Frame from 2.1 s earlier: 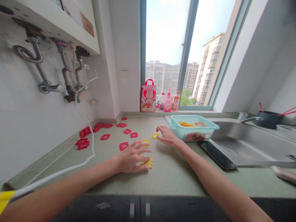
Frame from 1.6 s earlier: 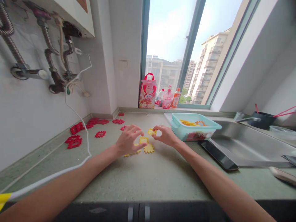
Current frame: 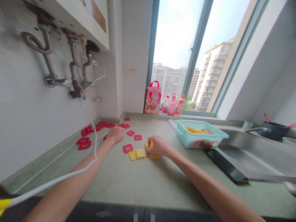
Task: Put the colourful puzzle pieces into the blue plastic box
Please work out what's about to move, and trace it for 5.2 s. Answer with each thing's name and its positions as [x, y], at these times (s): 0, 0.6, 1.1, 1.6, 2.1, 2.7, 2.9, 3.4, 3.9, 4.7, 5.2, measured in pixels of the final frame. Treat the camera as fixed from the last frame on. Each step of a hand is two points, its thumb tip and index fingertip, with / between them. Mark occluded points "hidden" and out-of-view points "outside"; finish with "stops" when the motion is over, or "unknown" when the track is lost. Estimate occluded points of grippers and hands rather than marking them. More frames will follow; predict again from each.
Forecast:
yellow puzzle piece: [150, 144] [197, 124] hidden hidden hidden hidden hidden hidden hidden hidden hidden
yellow puzzle piece: [148, 146] [195, 125] hidden hidden hidden hidden hidden hidden hidden hidden hidden
yellow puzzle piece: [155, 155] [155, 155] [155, 155] [148, 148] [143, 155] [136, 155] [137, 155] [194, 120] hidden hidden hidden
yellow puzzle piece: [141, 153] [141, 153] [141, 153] [141, 153] [138, 154] [134, 156] [135, 156] [193, 120] hidden hidden hidden
yellow puzzle piece: [133, 155] [133, 155] [133, 155] [133, 155] [133, 155] [132, 157] [133, 157] [191, 120] hidden hidden hidden
red square puzzle piece: [85, 146] [85, 146] [85, 146] [85, 146] [85, 146] [85, 146] [85, 146] [85, 146] [85, 146] [92, 150] [102, 138]
left hand: [123, 131]/[122, 135] [120, 132]/[122, 135] [120, 132]/[121, 135] [121, 131]/[122, 135] [122, 132]/[123, 135] [123, 133]/[124, 136] [124, 133]/[123, 136] [123, 133]/[123, 136] [125, 130]/[122, 133] [103, 138]/[101, 130] [110, 132]/[108, 126]
right hand: [148, 149]/[148, 146] [192, 125]/[197, 124] [167, 137]/[166, 135] [151, 153]/[147, 149] [145, 159]/[141, 154] [138, 160]/[133, 156] [138, 161]/[134, 156] [190, 123]/[192, 119] [195, 126]/[202, 128] [178, 125]/[177, 125] [161, 138]/[160, 139]

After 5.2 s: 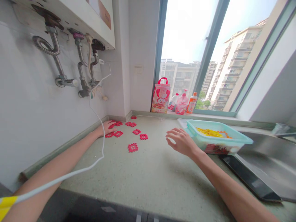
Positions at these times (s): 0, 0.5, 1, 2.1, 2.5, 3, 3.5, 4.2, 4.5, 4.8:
red square puzzle piece: [143, 136] [143, 136] [143, 136] [158, 146] [161, 147] [156, 159] [156, 160] [158, 159] [156, 160] [155, 159]
red triangular puzzle piece: hidden [109, 125] hidden [116, 140] [115, 157] [146, 162] stops
red square puzzle piece: [109, 135] [118, 146] [131, 147] [131, 147] [131, 147] hidden hidden hidden hidden hidden
left hand: [117, 129]/[115, 123] [128, 139]/[130, 131] [123, 125]/[121, 122] [118, 139]/[119, 138] [118, 155]/[117, 153] [145, 166]/[147, 160] [147, 167]/[148, 158] [146, 166]/[146, 160] [146, 166]/[147, 159] [147, 166]/[148, 158]
right hand: [168, 139]/[166, 140] [159, 146]/[159, 145] [161, 147]/[160, 143] [162, 149]/[160, 148] [161, 150]/[162, 150] [155, 166]/[152, 160] [155, 166]/[151, 163] [158, 152]/[154, 155] [156, 166]/[153, 163] [153, 166]/[149, 164]

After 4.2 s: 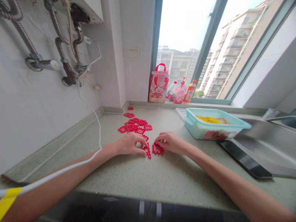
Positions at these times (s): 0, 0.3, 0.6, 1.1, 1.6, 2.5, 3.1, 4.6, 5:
red square puzzle piece: [158, 149] [156, 149] [155, 149] [148, 149] [148, 149] [148, 145] [151, 145] [156, 128] [192, 108]
red triangular puzzle piece: [148, 151] [149, 152] [148, 152] [141, 149] [141, 149] [142, 147] [146, 146] [150, 129] [187, 110]
red square puzzle piece: [148, 127] [148, 127] [148, 127] [148, 127] [148, 127] [159, 136] [159, 143] [161, 126] [195, 105]
left hand: [147, 156]/[146, 150] [147, 156]/[148, 149] [148, 156]/[148, 148] [141, 134]/[135, 137] [143, 138]/[145, 134] [143, 146]/[145, 143] [148, 153]/[149, 145] [132, 122]/[134, 119] [130, 120]/[132, 121]
right hand: [158, 141]/[154, 144] [157, 155]/[153, 153] [154, 155]/[150, 154] [152, 142]/[149, 138] [154, 139]/[150, 131] [163, 137]/[157, 134] [155, 145]/[156, 145] [166, 125]/[164, 125] [204, 106]/[199, 103]

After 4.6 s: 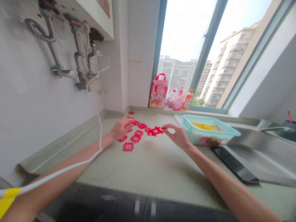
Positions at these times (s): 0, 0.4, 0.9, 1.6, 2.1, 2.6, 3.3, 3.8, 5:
red square puzzle piece: [154, 131] [187, 114] [199, 119] [193, 122] [197, 125] hidden hidden hidden hidden
red triangular puzzle piece: [149, 131] [183, 116] [195, 122] hidden hidden hidden hidden hidden hidden
red square puzzle piece: [159, 129] [190, 112] [202, 115] hidden hidden hidden hidden hidden hidden
red square puzzle piece: [128, 147] [128, 147] [128, 147] [128, 147] [128, 147] [132, 152] [134, 157] stops
red square puzzle piece: [122, 138] [122, 138] [122, 138] [122, 138] [123, 140] [126, 146] [128, 147] stops
red square puzzle piece: [149, 130] [149, 130] [149, 130] [149, 130] [149, 130] [157, 135] [147, 151] [148, 153] [206, 119]
red square puzzle piece: [136, 139] [136, 139] [136, 139] [136, 139] [136, 139] [142, 146] [143, 153] [145, 155] [204, 119]
left hand: [133, 124]/[135, 122] [131, 123]/[132, 124] [132, 124]/[132, 126] [129, 123]/[131, 125] [134, 132]/[136, 126] [139, 141]/[142, 131] [137, 129]/[141, 127] [136, 128]/[139, 127] [131, 124]/[133, 124]
right hand: [164, 129]/[162, 129] [197, 113]/[193, 110] [209, 114]/[207, 113] [196, 116]/[193, 116] [153, 142]/[149, 132] [158, 138]/[156, 136] [149, 158]/[143, 153] [150, 160]/[142, 151] [201, 120]/[206, 119]

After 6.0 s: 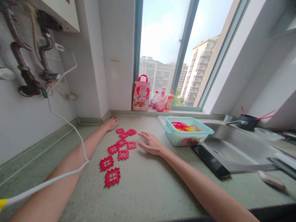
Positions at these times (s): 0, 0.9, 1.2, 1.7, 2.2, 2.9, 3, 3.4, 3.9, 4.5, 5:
red square puzzle piece: [114, 118] [117, 129] stops
red square puzzle piece: [131, 132] [144, 144] [146, 142] [145, 144] [169, 120] [177, 125] hidden hidden hidden hidden hidden
red square puzzle piece: [131, 146] [131, 146] [131, 146] [131, 146] [131, 146] [131, 146] [131, 146] [131, 146] [140, 154] [137, 154] [137, 154]
red square puzzle piece: [123, 155] [123, 155] [123, 155] [123, 155] [123, 155] [123, 155] [123, 155] [123, 155] [123, 155] [131, 164] [132, 163]
left hand: [119, 121]/[118, 120] [123, 140]/[126, 137] [123, 140]/[126, 138] [123, 140]/[126, 138] [123, 139]/[126, 138] [123, 140]/[126, 137] [123, 143]/[126, 137] [124, 150]/[128, 141] [124, 158]/[129, 150] [130, 164]/[135, 147] [132, 163]/[136, 144]
right hand: [138, 144]/[138, 134] [142, 147]/[139, 143] [145, 143]/[143, 138] [144, 148]/[141, 144] [169, 126]/[167, 120] [179, 121]/[181, 123] [173, 123]/[173, 123] [142, 156]/[136, 145] [143, 157]/[142, 156] [140, 156]/[139, 152] [141, 158]/[138, 154]

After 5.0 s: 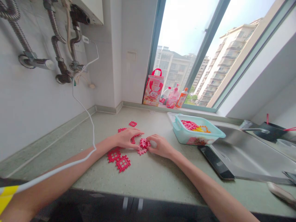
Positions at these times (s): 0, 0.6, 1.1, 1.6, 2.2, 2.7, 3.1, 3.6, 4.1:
red square puzzle piece: [145, 144] [147, 142] [149, 144] [200, 113] [210, 122] [209, 130] stops
red square puzzle piece: [142, 150] [142, 150] [142, 150] [140, 146] [141, 145] [141, 145] [142, 147] [147, 139] [152, 135]
left hand: [140, 150]/[145, 135] [140, 151]/[143, 147] [137, 149]/[139, 142] [137, 146]/[139, 141] [137, 144]/[139, 140] [139, 144]/[139, 140] [130, 126]/[133, 127] [139, 140]/[144, 138] [123, 120]/[126, 120]
right hand: [148, 148]/[145, 144] [148, 146]/[149, 142] [152, 149]/[149, 144] [198, 119]/[201, 116] [205, 123]/[210, 124] [183, 123]/[181, 119] [143, 152]/[138, 148] [147, 142]/[149, 138] [151, 139]/[152, 134]

